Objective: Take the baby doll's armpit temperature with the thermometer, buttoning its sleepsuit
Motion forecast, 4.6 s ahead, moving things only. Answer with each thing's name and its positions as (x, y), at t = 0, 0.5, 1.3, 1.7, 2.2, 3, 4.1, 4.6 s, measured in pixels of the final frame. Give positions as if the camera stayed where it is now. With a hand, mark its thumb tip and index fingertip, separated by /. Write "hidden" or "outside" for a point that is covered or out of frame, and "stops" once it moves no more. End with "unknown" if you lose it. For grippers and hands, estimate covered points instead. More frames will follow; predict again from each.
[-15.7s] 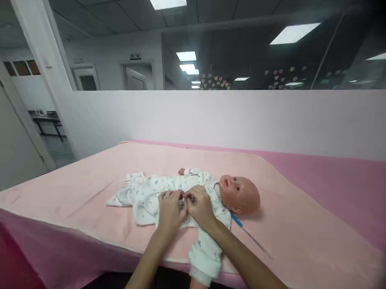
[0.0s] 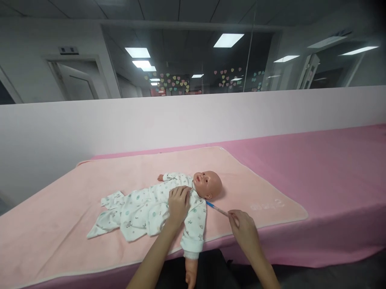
thermometer with blue cap: (220, 210) (226, 206) (211, 173) (223, 216) (225, 216) (224, 220) stops
left hand: (189, 194)/(192, 190) (188, 197)/(190, 192) (187, 201)/(189, 195) (192, 194)/(191, 192) (190, 199)/(192, 197) (183, 197)/(183, 195) (175, 202)/(176, 196) (177, 203)/(179, 200)
right hand: (232, 216)/(228, 215) (221, 202)/(225, 212) (214, 168)/(196, 182) (222, 216)/(222, 219) (226, 213)/(217, 211) (189, 195)/(183, 190) (194, 193)/(189, 188) (185, 202)/(179, 196)

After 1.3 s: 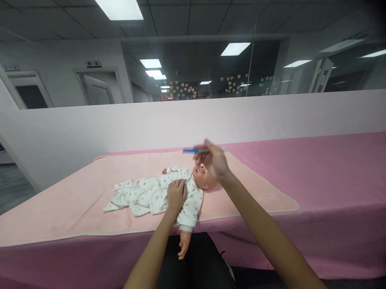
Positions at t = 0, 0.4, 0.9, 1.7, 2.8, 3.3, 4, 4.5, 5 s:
thermometer with blue cap: (197, 150) (215, 199) (218, 200) stops
left hand: (186, 186)/(188, 181) (190, 181)/(189, 180) (188, 184)/(190, 183) (182, 182)/(182, 181) (175, 185)/(176, 181) (176, 186)/(178, 185) (179, 186)/(180, 183) (179, 185)/(178, 184) (164, 191)/(166, 188)
right hand: (199, 146)/(187, 159) (215, 200)/(215, 202) (219, 198)/(212, 197) (187, 182)/(182, 177) (191, 179)/(188, 176) (183, 186)/(178, 181) (183, 184)/(180, 184) stops

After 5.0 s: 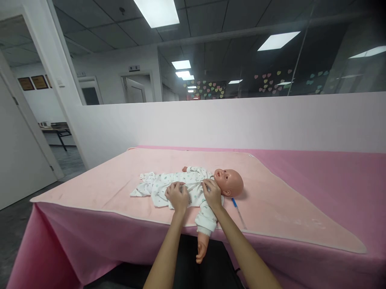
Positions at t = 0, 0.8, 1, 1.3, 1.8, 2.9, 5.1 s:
thermometer with blue cap: (239, 213) (239, 213) (239, 213) (239, 213) (239, 213) (208, 172) hidden
left hand: (183, 187)/(186, 185) (188, 186)/(188, 183) (187, 185)/(187, 183) (185, 184)/(186, 181) (177, 191)/(181, 184) (205, 160)/(201, 161) (196, 167)/(192, 173)
right hand: (205, 184)/(201, 183) (205, 183)/(201, 184) (205, 183)/(201, 184) (205, 183)/(201, 183) (206, 184)/(202, 179) (212, 172)/(211, 174) (236, 172)/(226, 172)

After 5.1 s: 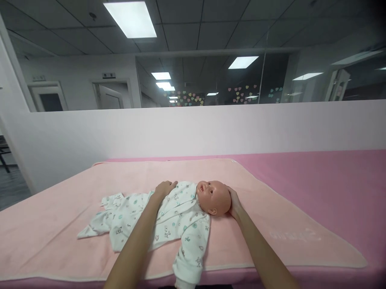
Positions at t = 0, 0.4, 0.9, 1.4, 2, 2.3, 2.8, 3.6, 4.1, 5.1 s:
thermometer with blue cap: hidden hidden hidden hidden hidden hidden hidden (187, 162) (237, 234) (237, 236)
left hand: (177, 183)/(173, 190) (177, 183)/(173, 190) (177, 183)/(173, 190) (177, 182)/(174, 190) (181, 178)/(182, 176) (196, 201)/(194, 197) (179, 179)/(177, 185) (192, 197)/(194, 195) (190, 193)/(192, 190) (190, 198)/(194, 195)
right hand: (223, 185)/(212, 186) (224, 185)/(213, 187) (222, 185)/(212, 186) (221, 186)/(211, 186) (221, 186)/(211, 186) (223, 186)/(216, 187) (186, 189)/(182, 187) (211, 168)/(207, 176) (252, 237)/(249, 236) (193, 201)/(189, 198)

